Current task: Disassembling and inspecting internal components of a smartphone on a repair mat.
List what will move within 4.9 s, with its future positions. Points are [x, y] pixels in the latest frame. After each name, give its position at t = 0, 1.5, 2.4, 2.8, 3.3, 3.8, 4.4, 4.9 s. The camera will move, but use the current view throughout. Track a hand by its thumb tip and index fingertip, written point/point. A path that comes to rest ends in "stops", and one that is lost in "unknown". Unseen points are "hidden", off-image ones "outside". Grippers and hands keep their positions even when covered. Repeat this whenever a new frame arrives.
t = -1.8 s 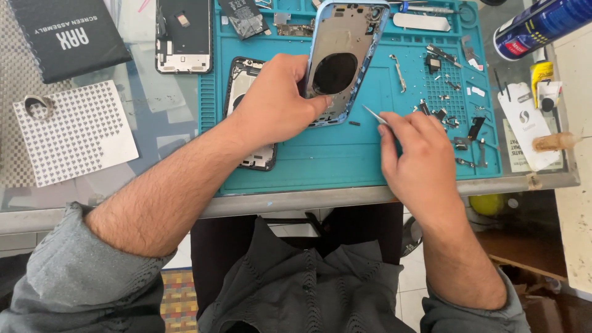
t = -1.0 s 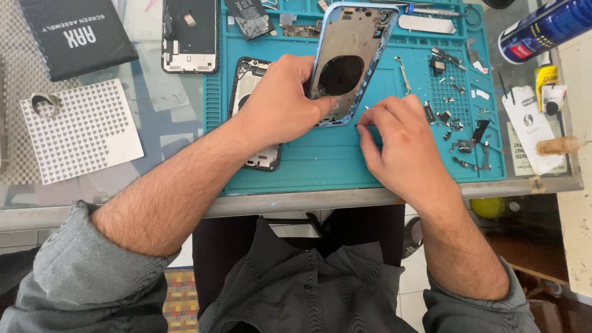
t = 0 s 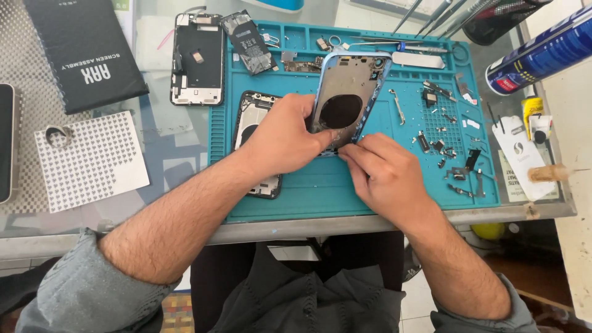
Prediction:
blue phone back housing: [348, 104] [349, 104] [349, 103] [359, 104] [401, 156] [405, 189] [401, 166] [361, 98]
metal tweezers with dark grip: hidden hidden hidden [386, 168] [398, 179] [370, 142] hidden hidden
left hand: [335, 132]/[339, 120] [335, 132]/[337, 120] [336, 131]/[337, 119] [342, 127]/[347, 127] [347, 160]/[384, 146] [336, 180]/[390, 160] [338, 170]/[386, 146] [346, 133]/[329, 145]
right hand: [346, 151]/[344, 151] [350, 162]/[341, 158] [356, 164]/[341, 154] [369, 155]/[362, 148] [378, 168]/[395, 158] [403, 176]/[391, 177] [372, 170]/[381, 165] [358, 158]/[356, 157]

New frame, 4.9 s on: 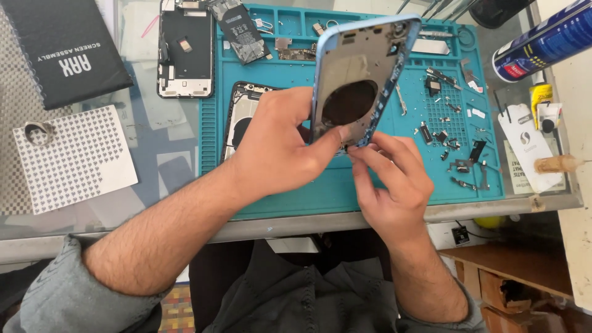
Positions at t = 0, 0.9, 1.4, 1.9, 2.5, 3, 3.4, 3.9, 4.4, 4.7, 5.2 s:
blue phone back housing: [359, 88] [339, 78] [348, 86] [374, 99] [152, 158] [117, 173] [124, 160] [131, 158] [127, 165] stops
black phone back housing: [250, 131] [250, 131] [250, 131] [250, 131] [250, 131] [250, 131] [250, 131] [250, 131] [250, 131] [258, 126] [344, 83]
metal tweezers with dark grip: hidden hidden hidden hidden [382, 163] [387, 155] [389, 154] [390, 155] [397, 157] [401, 157] [426, 155]
left hand: [344, 126]/[325, 139] [338, 113]/[341, 76] [345, 124]/[352, 78] [279, 101]/[264, 102] [120, 143]/[149, 151] [71, 156]/[39, 194] [166, 166]/[82, 133] [162, 166]/[90, 151] [290, 140]/[228, 100] [292, 139]/[234, 108] [361, 73]/[342, 35]
right hand: [357, 152]/[355, 151] [353, 150]/[350, 146] [381, 139]/[372, 116] [397, 150]/[391, 127] [360, 166]/[364, 144] [394, 168]/[387, 158] [393, 161]/[388, 149] [393, 162]/[390, 152] [401, 163]/[397, 150] [405, 164]/[400, 151] [428, 166]/[429, 154]

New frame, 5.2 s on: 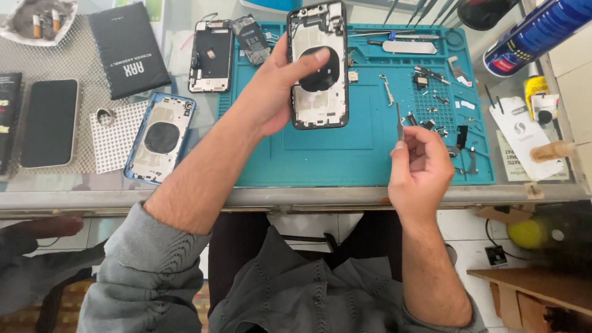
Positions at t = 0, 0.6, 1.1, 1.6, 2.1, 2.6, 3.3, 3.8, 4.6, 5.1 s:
black phone back housing: [318, 67] [322, 84] stops
metal tweezers with dark grip: [401, 132] [355, 136] [338, 152] [334, 152] [332, 152] stops
left hand: [324, 55]/[320, 33] [284, 35]/[346, 50] [297, 44]/[360, 63] [295, 41]/[363, 65] [295, 41]/[361, 64] stops
right hand: [403, 142]/[402, 131] [361, 145]/[356, 132] [343, 161]/[338, 146] [339, 159]/[333, 147] [337, 160]/[330, 147] [334, 161]/[328, 147] [337, 159]/[331, 147] stops

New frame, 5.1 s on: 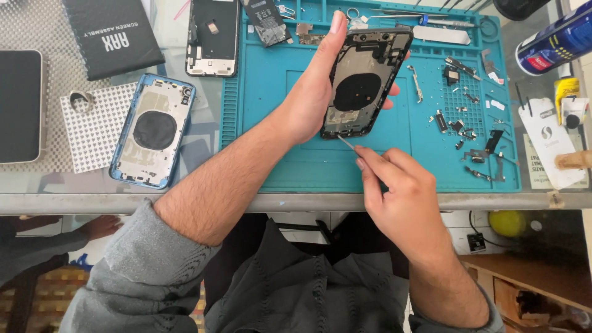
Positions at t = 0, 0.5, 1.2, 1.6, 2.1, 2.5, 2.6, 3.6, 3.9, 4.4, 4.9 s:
black phone back housing: [363, 84] [361, 83] [361, 83] [362, 83] [363, 84] [362, 85] [363, 86] [361, 84] [361, 84] [343, 68] [352, 76]
metal tweezers with dark grip: [356, 151] [351, 153] [347, 154] [345, 154] [343, 154] [355, 152] [356, 152] [356, 149] [485, 88] [441, 20] [427, 21]
left hand: [338, 28]/[404, 52] [337, 28]/[400, 56] [336, 25]/[402, 51] [339, 28]/[401, 58] [340, 31]/[401, 57] [339, 28]/[403, 57] [341, 30]/[403, 57] [337, 25]/[405, 57] [335, 33]/[398, 57] [312, 10]/[380, 43] [328, 16]/[389, 55]
right hand: [363, 161]/[355, 147] [356, 162]/[348, 148] [352, 165]/[347, 150] [353, 165]/[347, 149] [354, 166]/[344, 150] [360, 162]/[356, 147] [361, 162]/[357, 147] [364, 161]/[359, 145] [501, 95]/[494, 83] [445, 24]/[439, 19] [442, 24]/[440, 26]

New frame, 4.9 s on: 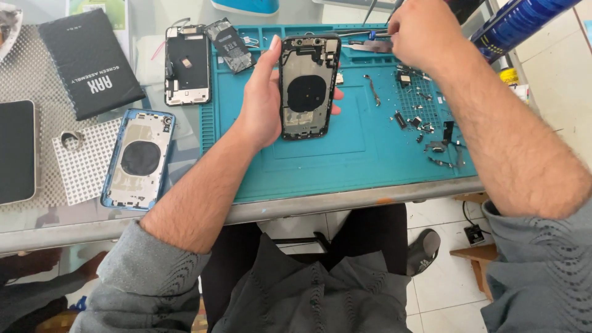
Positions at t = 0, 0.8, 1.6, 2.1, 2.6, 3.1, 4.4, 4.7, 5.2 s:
flat silver pry blade: [375, 46] [391, 30] [320, 136] [314, 143] [306, 162] [311, 162] [311, 162] [305, 165] [310, 161]
right hand: [390, 37]/[389, 39] [421, 36]/[416, 37] [318, 140]/[311, 135] [314, 143]/[307, 139] [306, 154]/[304, 147] stops

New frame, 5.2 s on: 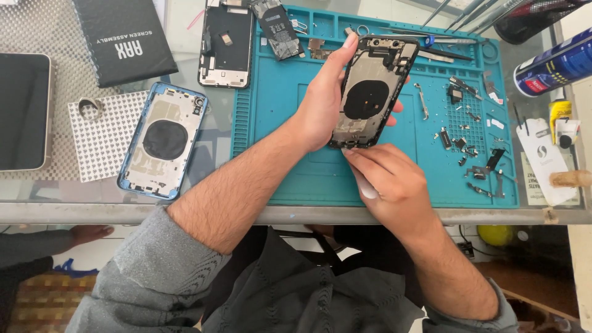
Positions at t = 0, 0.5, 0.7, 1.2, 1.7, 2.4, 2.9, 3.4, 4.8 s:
metal tweezers with dark grip: [442, 54] [442, 54] [442, 54] [442, 54] [442, 54] [416, 37] [386, 159] [368, 164] [361, 162]
flat silver pry blade: [363, 179] [358, 186] [360, 187] [502, 67] [454, 41] [459, 44] [465, 48] stops
right hand: [350, 162]/[347, 153] [357, 164]/[346, 155] [356, 165]/[347, 155] [481, 84]/[477, 79] [473, 43]/[473, 25] [427, 36]/[426, 41] [384, 167]/[381, 158] [366, 171]/[360, 158] [360, 170]/[355, 158]

